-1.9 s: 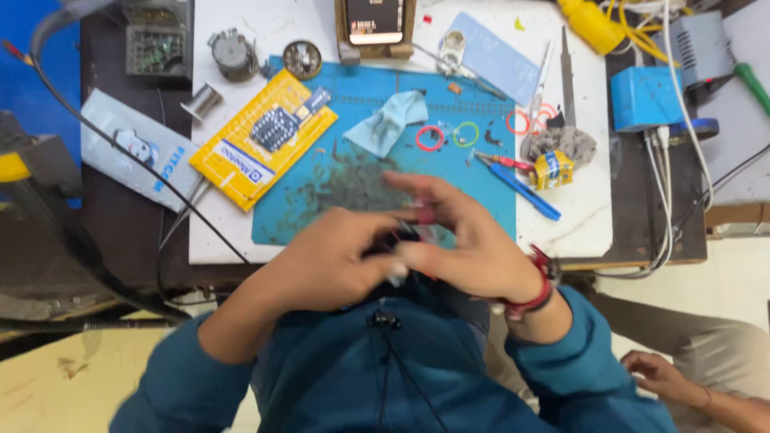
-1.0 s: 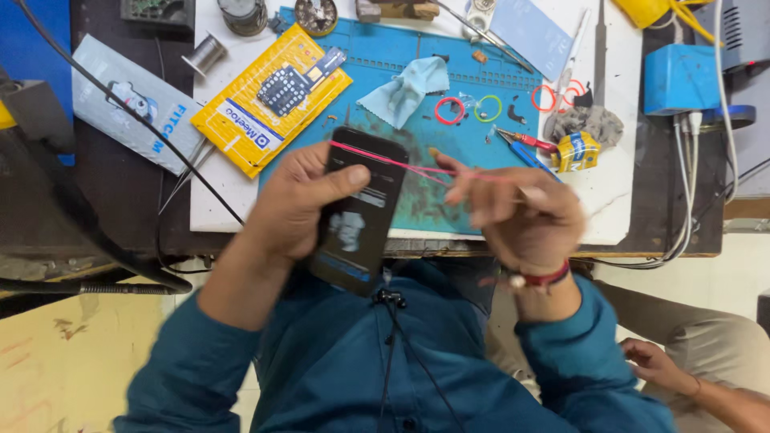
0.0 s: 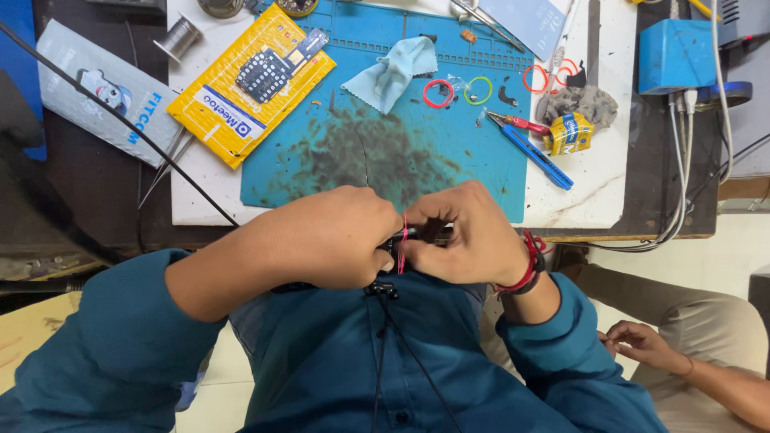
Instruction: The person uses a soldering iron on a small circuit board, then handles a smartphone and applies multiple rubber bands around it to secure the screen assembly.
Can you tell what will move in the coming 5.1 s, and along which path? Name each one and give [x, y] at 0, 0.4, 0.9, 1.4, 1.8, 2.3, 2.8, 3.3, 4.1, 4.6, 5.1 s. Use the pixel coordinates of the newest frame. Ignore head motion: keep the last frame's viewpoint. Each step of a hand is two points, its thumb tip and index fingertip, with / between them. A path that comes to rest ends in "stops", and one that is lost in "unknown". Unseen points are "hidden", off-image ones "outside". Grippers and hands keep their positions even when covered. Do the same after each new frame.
black smartphone: [395, 238] [379, 184] [376, 172] [373, 183] [373, 183] [373, 183] [373, 183] [373, 183] [394, 180] [393, 227] [391, 235]
pink rubber band: [403, 243] [371, 126] [325, 169] [320, 186] [320, 186] [320, 186] [320, 186] [320, 186] [350, 237] [369, 269] [366, 277]
yellow-green rubber band: [478, 90] [478, 90] [478, 90] [473, 86] [472, 93] [470, 90] [355, 225] [463, 237] [450, 209] [444, 217] [442, 218]
left hand: [385, 260]/[367, 251] [382, 150]/[392, 136] [340, 191]/[354, 182] [311, 217]/[295, 192] [352, 226]/[347, 202] [374, 248]/[375, 220] [344, 223]/[343, 214] [422, 236]/[416, 197] [418, 206]/[376, 125] [375, 184]/[392, 195] [372, 198]/[383, 194]
right hand: [407, 246]/[417, 233] [425, 209]/[415, 180] [463, 116]/[473, 98] [475, 92]/[482, 89] [484, 89]/[493, 84] [488, 80]/[496, 73] [396, 234]/[379, 225] [422, 257]/[478, 181] [442, 201]/[435, 186] [437, 219]/[429, 207] [436, 221]/[425, 206]

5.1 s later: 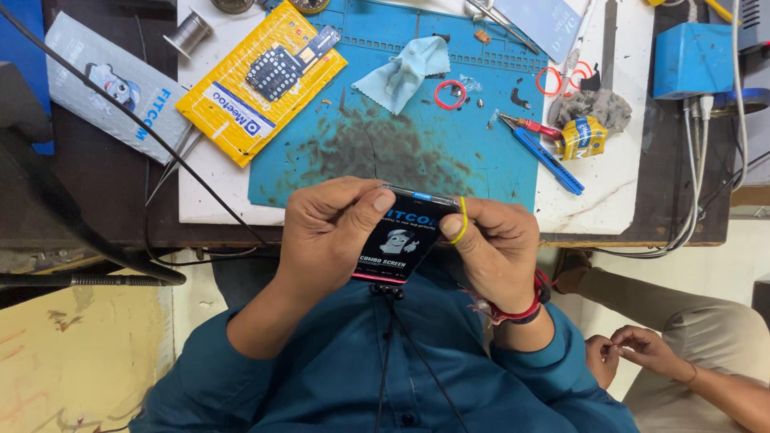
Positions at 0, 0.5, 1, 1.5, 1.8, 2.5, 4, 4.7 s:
black smartphone: [402, 236] [406, 246] [412, 241] [418, 248] [406, 241] [413, 256] [371, 299] [374, 229]
pink rubber band: [378, 278] [386, 280] [394, 275] hidden hidden hidden [309, 301] [336, 287]
yellow-green rubber band: [462, 221] [471, 229] [476, 232] [425, 238] [421, 267] [424, 243] [423, 299] [401, 180]
left hand: [385, 198]/[395, 194] [391, 210]/[410, 209] [416, 236]/[428, 226] [423, 264]/[407, 256] [388, 258]/[381, 249] [424, 280]/[436, 260] [408, 298]/[383, 278] [390, 189]/[405, 195]
right hand: [448, 223]/[437, 207] [453, 226]/[445, 208] [456, 230]/[450, 208] [416, 296]/[413, 203] [436, 312]/[432, 258] [427, 236]/[399, 208] [403, 234]/[437, 250] [442, 213]/[444, 203]

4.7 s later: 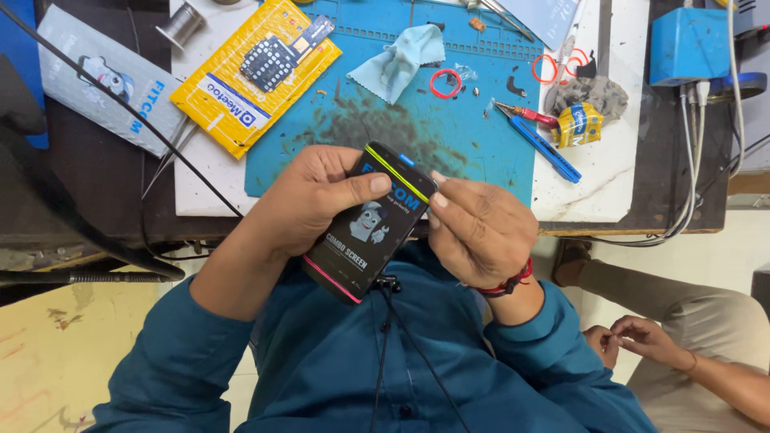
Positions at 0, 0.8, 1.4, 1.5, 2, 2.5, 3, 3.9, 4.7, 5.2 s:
black smartphone: [369, 223] [381, 258] [378, 278] [378, 280] [378, 277] [366, 179] [362, 189] [388, 169] [388, 169] [401, 170]
pink rubber band: [331, 279] [328, 290] [317, 293] [317, 295] [319, 294] [371, 248] [428, 196] [440, 172] stops
yellow-green rubber band: [396, 173] [429, 228] [430, 267] [429, 269] [427, 264] [338, 159] [320, 168] [335, 148] [335, 148] hidden
pink rubber band: [446, 83] [446, 83] [446, 83] [446, 83] [446, 83] [446, 83] [446, 83] [443, 87] [408, 224] [478, 205]
left hand: [385, 181]/[400, 188] [415, 237]/[418, 241] [415, 272]/[390, 265] [415, 273]/[390, 264] [415, 269]/[402, 264] [289, 144]/[364, 104] [239, 159]/[376, 123] [379, 214]/[401, 213] [360, 173]/[362, 162] [391, 195]/[398, 126]
right hand: [437, 206]/[438, 194] [459, 199]/[451, 193] [419, 210]/[424, 225] [417, 212]/[421, 224] [421, 215]/[420, 220] [397, 221]/[399, 194] [383, 237]/[383, 215] [453, 93]/[459, 90] [447, 253]/[438, 255] [434, 224]/[497, 151]

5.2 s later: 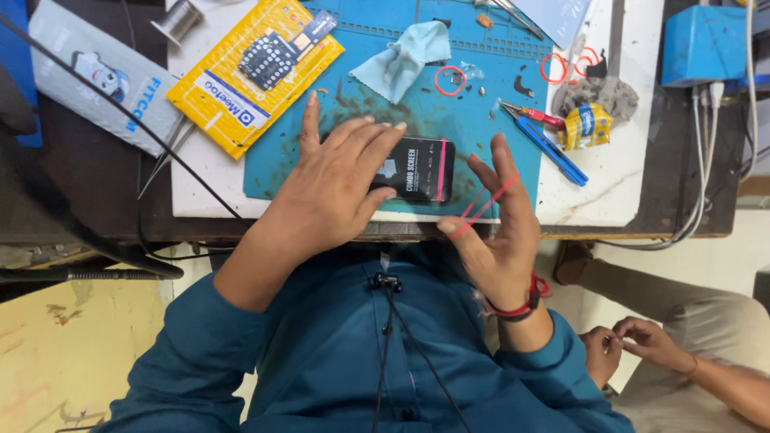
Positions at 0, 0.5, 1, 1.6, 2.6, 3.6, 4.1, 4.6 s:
black smartphone: [403, 168] [407, 194] [417, 209] [340, 104] [408, 229] [381, 188] [365, 157] [392, 177]
pink rubber band: [442, 170] [456, 185] [458, 214] [339, 46] [451, 239] [426, 168] [311, 137] [342, 169]
yellow-green rubber band: hidden hidden hidden [342, 221] hidden hidden [418, 178] [444, 190]
pink rubber band: [484, 208] [441, 189] [431, 224] [445, 152] [422, 222] [395, 185] [340, 148] [371, 172]
orange rubber band: [450, 81] [450, 81] [450, 81] [450, 81] [450, 81] [450, 81] [439, 76] [432, 163]
left hand: [392, 194]/[400, 123] [388, 206]/[412, 163] [406, 232]/[430, 170] [353, 143]/[336, 58] [398, 263]/[423, 191] [400, 228]/[376, 150] [367, 176]/[379, 156] [411, 233]/[437, 222]
right hand: [436, 224]/[503, 151] [428, 190]/[425, 177] [423, 251]/[426, 211] [562, 251]/[615, 133] [435, 193]/[420, 189] [483, 158]/[454, 144] [444, 85]/[444, 75] [455, 175]/[448, 167]

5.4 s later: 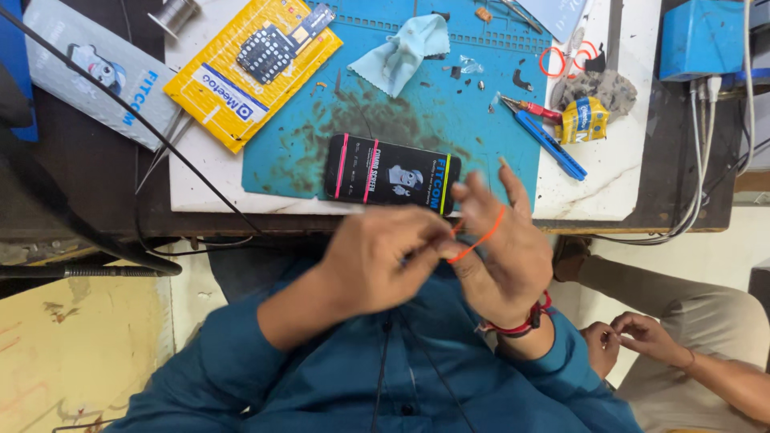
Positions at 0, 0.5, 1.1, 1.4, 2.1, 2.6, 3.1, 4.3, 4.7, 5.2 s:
black smartphone: [392, 176] [404, 178] [427, 208] [414, 225] [360, 98] [401, 197] [406, 216] [396, 197] [394, 189] [401, 199]
pink rubber band: [342, 167] hidden hidden hidden hidden hidden hidden [364, 280] hidden hidden
yellow-green rubber band: [445, 184] [452, 185] [480, 211] [454, 241] [362, 21] [442, 192] [457, 208] [434, 159] [428, 152] [439, 168]
pink rubber band: [371, 171] [374, 190] hidden hidden [363, 180] [368, 209] [368, 237] [365, 225] [363, 221] [365, 228]
orange rubber band: [476, 236] [526, 189] [469, 213] [432, 247] [438, 188] [406, 206] [412, 216] [402, 197] [397, 190] [403, 200]
left hand: [445, 251]/[442, 239] [393, 217]/[411, 130] [395, 209]/[423, 180] [388, 231]/[416, 187] [374, 164]/[363, 88] [406, 249]/[404, 159] [397, 254]/[397, 180] [408, 250]/[383, 175] stops
right hand: [445, 246]/[468, 203] [495, 197]/[539, 140] [448, 217]/[456, 189] [422, 277]/[427, 216] [550, 300]/[605, 174] [488, 169]/[452, 116] [447, 164]/[440, 162] [427, 221]/[437, 217] [451, 208]/[463, 186] [468, 212]/[503, 173]

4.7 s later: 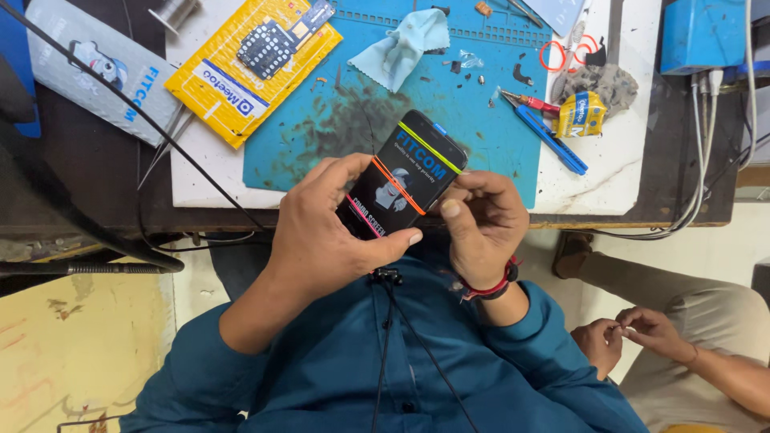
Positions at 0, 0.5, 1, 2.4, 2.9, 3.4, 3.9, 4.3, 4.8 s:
black smartphone: [396, 184] [402, 194] [417, 240] [386, 138] [386, 138] [399, 146] [404, 155] [414, 165] [404, 164]
pink rubber band: hidden hidden hidden hidden [397, 198] [406, 197] [402, 213] [409, 224] [402, 222]
yellow-green rubber band: [430, 147] [440, 162] [466, 252] [379, 88] [379, 88] hidden hidden hidden hidden
pink rubber band: [365, 216] [367, 223] hidden hidden [392, 169] [401, 169] [404, 185] [416, 198] [408, 196]
orange rubber band: [398, 185] [405, 195] [422, 238] [384, 128] [384, 128] [404, 125] [413, 140] [423, 154] [415, 153]
orange rubber band: [552, 57] [552, 57] [552, 57] [399, 189] [505, 217] [496, 208] [474, 182] [467, 133] [595, 113]
light blue cleaning cloth: [401, 48] [401, 48] [401, 48] [401, 48] [401, 48] [401, 48] [430, 40] [451, 70] [435, 95]
left hand: [414, 238]/[379, 165] [414, 244]/[384, 166] [395, 274]/[422, 201] [391, 216]/[387, 174] [456, 248]/[464, 237] [403, 217]/[393, 65] [403, 232]/[406, 72] [426, 223]/[420, 90] [422, 230]/[409, 90]
right hand: [453, 204]/[465, 182] [470, 207]/[505, 168] [463, 210]/[450, 207] [420, 195]/[410, 178] [464, 252]/[506, 173] [435, 232]/[503, 148] [409, 204]/[474, 107] [421, 136]/[445, 96] [575, 93]/[593, 84]

